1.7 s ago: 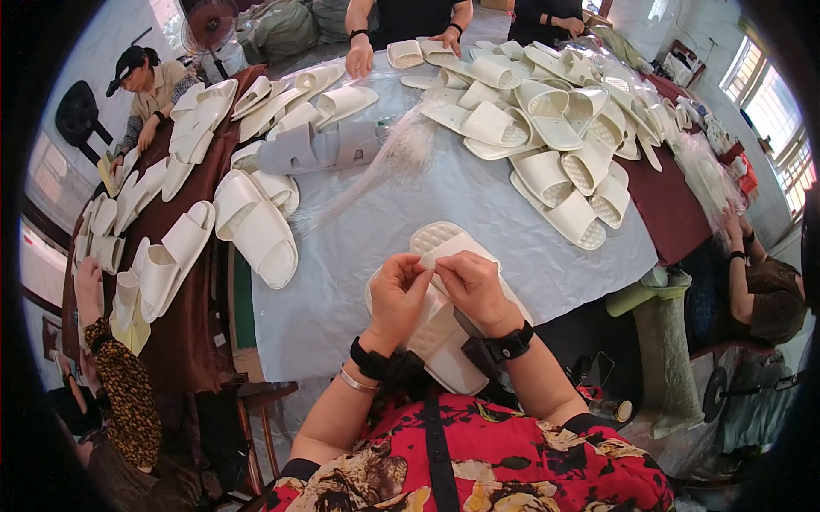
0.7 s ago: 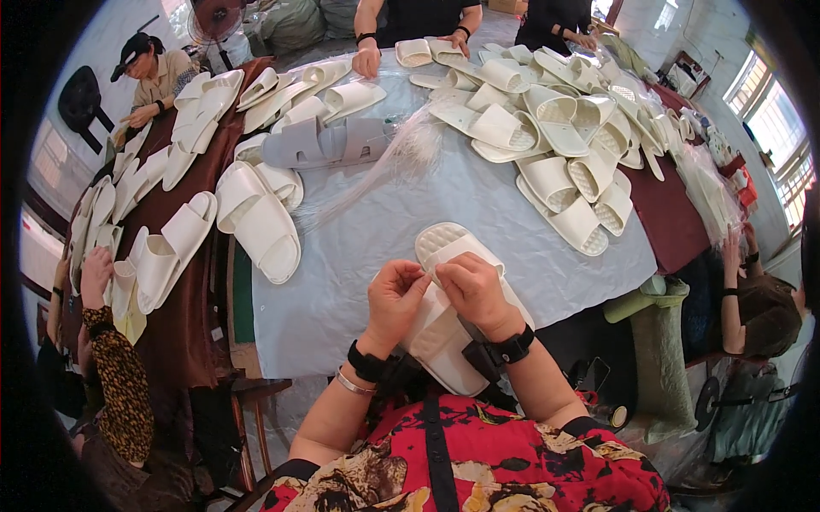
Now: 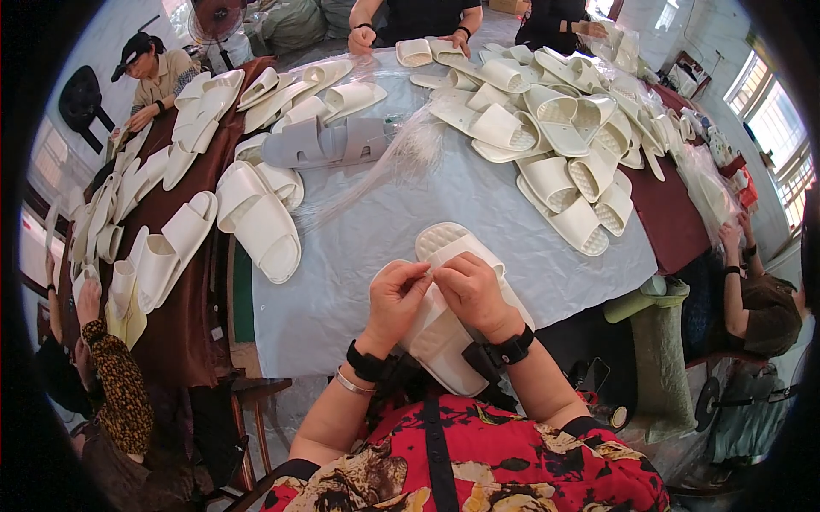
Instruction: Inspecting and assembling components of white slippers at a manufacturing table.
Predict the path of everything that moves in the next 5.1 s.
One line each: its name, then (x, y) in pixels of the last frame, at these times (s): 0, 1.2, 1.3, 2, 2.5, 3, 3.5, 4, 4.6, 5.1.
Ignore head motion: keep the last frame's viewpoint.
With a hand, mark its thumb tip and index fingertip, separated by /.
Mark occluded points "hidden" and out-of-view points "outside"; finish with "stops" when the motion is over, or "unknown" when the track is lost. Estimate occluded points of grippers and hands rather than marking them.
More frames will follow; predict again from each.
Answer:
left hand: (427, 278)/(426, 267) (425, 279)/(424, 263) (425, 280)/(423, 263) (423, 278)/(421, 268) (431, 285)/(426, 272) (430, 278)/(426, 273) (404, 265)/(409, 260) (407, 262)/(406, 257) stops
right hand: (441, 282)/(438, 276) (439, 281)/(435, 269) (438, 280)/(434, 268) (440, 293)/(439, 259) (451, 296)/(444, 243) (437, 290)/(427, 262) (432, 282)/(432, 276) (430, 288)/(426, 277) (428, 290)/(428, 283) (423, 292)/(424, 285)

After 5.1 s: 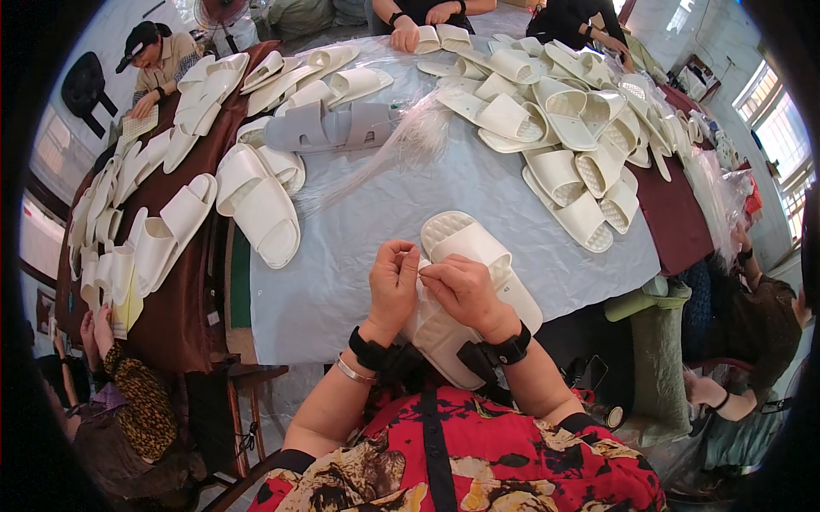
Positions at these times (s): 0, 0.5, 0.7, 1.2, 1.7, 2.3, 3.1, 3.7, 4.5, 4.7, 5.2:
white slipper: (434, 324) (434, 324) (434, 324) (434, 324) (434, 324) (432, 298) (658, 213) (649, 219) stops
white slipper: (482, 265) (482, 265) (482, 265) (482, 265) (470, 261) (478, 251) (685, 229) (671, 235) stops
white slipper: (250, 192) (250, 192) (250, 192) (250, 192) (250, 192) (250, 192) (250, 192) (250, 192) (294, 195) (394, 211) (435, 275)
white slipper: (268, 223) (268, 223) (268, 223) (268, 223) (268, 223) (268, 223) (268, 223) (268, 223) (315, 234) (390, 272) (421, 318)
left hand: (414, 251)/(412, 248) (409, 249)/(406, 246) (409, 247)/(405, 246) (411, 247)/(407, 246) (354, 244)/(358, 241) (351, 264)/(350, 260) (349, 275)/(346, 272) (249, 235)/(235, 233) (282, 212)/(287, 217) (366, 224)/(366, 224) (416, 265)/(410, 257)
right hand: (425, 282)/(426, 274) (423, 277)/(423, 270) (424, 277)/(423, 270) (422, 285)/(420, 276) (470, 283)/(472, 262) (459, 282)/(470, 280) (676, 230)/(676, 231) (508, 279)/(508, 276) (503, 277)/(506, 278) (505, 277)/(508, 277) (477, 253)/(488, 224)

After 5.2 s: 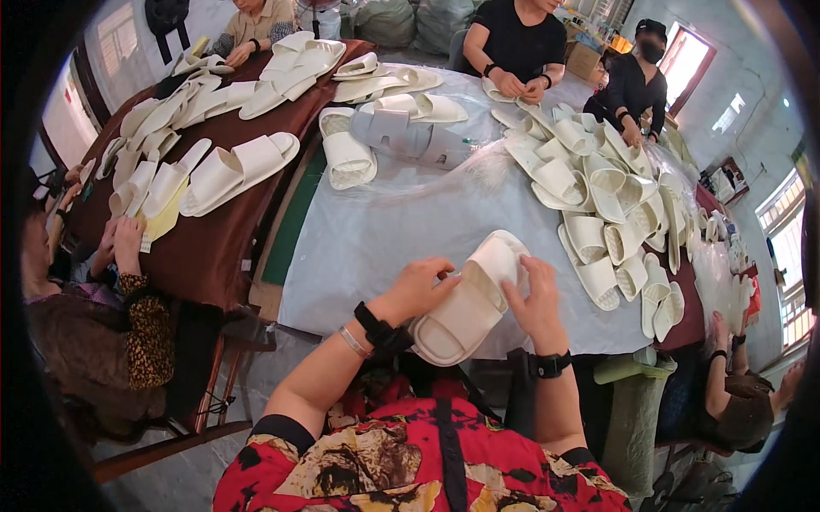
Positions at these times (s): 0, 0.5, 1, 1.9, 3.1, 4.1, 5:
white slipper: (479, 287) (475, 289) (474, 290) (472, 292) (476, 295) (492, 317) (495, 285)
white slipper: (457, 320) (456, 320) (456, 322) (454, 322) (448, 318) (450, 332) (435, 286)
left hand: (457, 279)/(451, 272) (433, 322)/(428, 311) (322, 308)/(325, 306) (236, 306)/(245, 308) (344, 366)/(338, 359) (394, 316)/(406, 314) (417, 200)/(419, 202)
right hand: (512, 282)/(527, 261) (492, 286)/(512, 256) (497, 286)/(512, 257) (499, 283)/(514, 256) (491, 295)/(517, 261) (510, 323)/(545, 297) (506, 270)/(505, 238)

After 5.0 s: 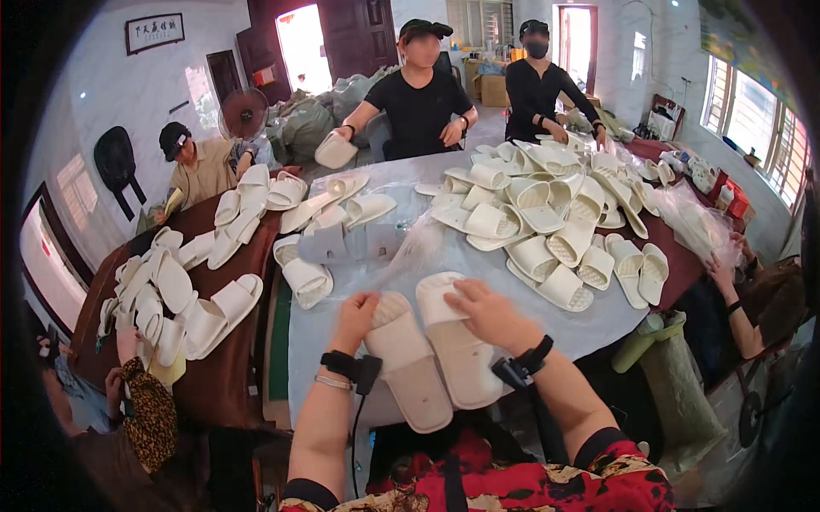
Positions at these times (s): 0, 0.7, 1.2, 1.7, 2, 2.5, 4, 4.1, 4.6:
bundle of clear plastic ties: (404, 253) (404, 253) (404, 253) (375, 276) (366, 301) (366, 301) (366, 301) (366, 301) (373, 304)
left hand: (374, 294)/(379, 295) (345, 317)/(343, 316) (331, 325)/(334, 333) (299, 316)/(311, 318) (350, 346)/(355, 347) (395, 365)/(394, 359) (317, 282)/(313, 272) (345, 291)/(334, 270) (361, 325)/(357, 319)
right hand: (468, 322)/(454, 297) (472, 350)/(481, 321) (485, 346)/(491, 318) (481, 347)/(488, 319) (476, 349)/(479, 321) (417, 374)/(411, 368) (488, 379)/(487, 373) (491, 380)/(490, 374) (504, 380)/(504, 375)

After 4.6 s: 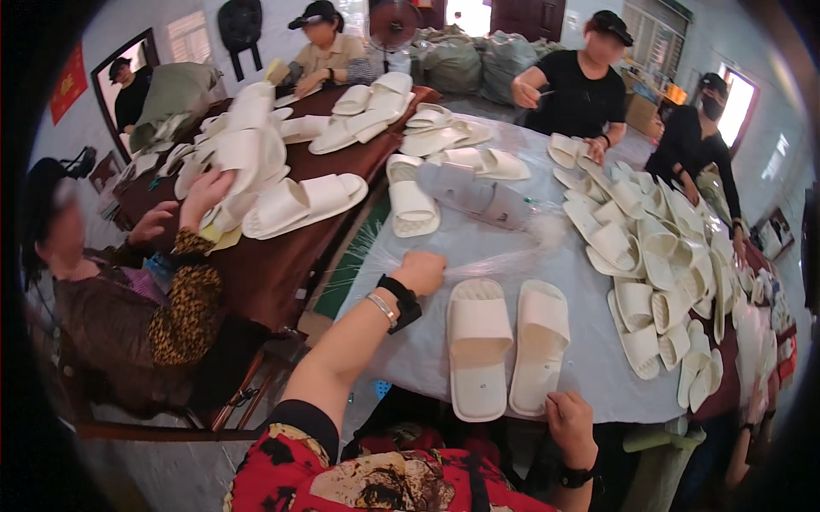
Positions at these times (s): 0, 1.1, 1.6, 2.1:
bundle of clear plastic ties: (474, 266) (558, 220) (598, 282) (587, 274)
left hand: (442, 276)/(440, 269) (465, 221)/(469, 229) (505, 267)/(503, 263) (502, 256)/(500, 251)
right hand: (548, 404)/(551, 400) (574, 348)/(583, 338) (580, 297)/(600, 287) (608, 285)/(614, 281)

